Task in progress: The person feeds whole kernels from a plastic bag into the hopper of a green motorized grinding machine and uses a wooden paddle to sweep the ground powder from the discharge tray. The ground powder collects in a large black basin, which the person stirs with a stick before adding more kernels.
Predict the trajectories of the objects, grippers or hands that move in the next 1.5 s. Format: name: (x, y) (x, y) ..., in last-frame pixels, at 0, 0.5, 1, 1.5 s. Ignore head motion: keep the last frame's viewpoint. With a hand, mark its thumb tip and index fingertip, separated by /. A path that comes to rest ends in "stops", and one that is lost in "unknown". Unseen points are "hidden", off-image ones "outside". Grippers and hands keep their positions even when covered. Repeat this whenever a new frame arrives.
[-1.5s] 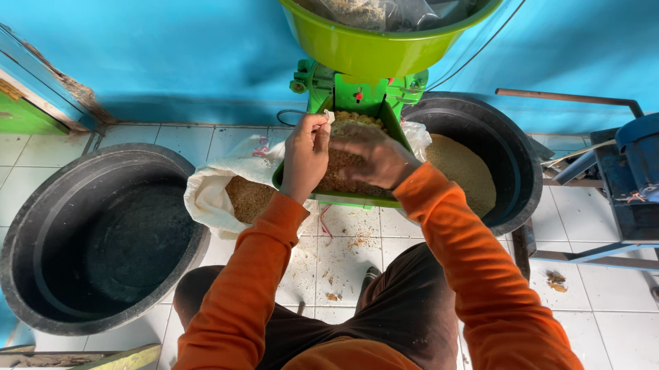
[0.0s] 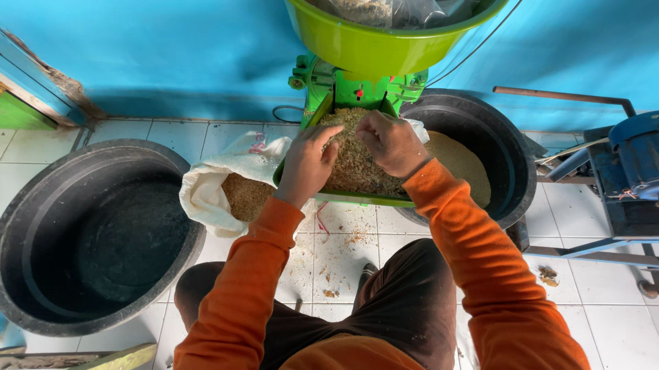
small white scrap: (341, 126) (345, 144) stops
left hand: (339, 142)/(341, 131) (344, 149)/(339, 146) stops
right hand: (360, 135)/(364, 133) (382, 191)/(387, 187) (386, 162)/(387, 156) (376, 151)/(379, 147)

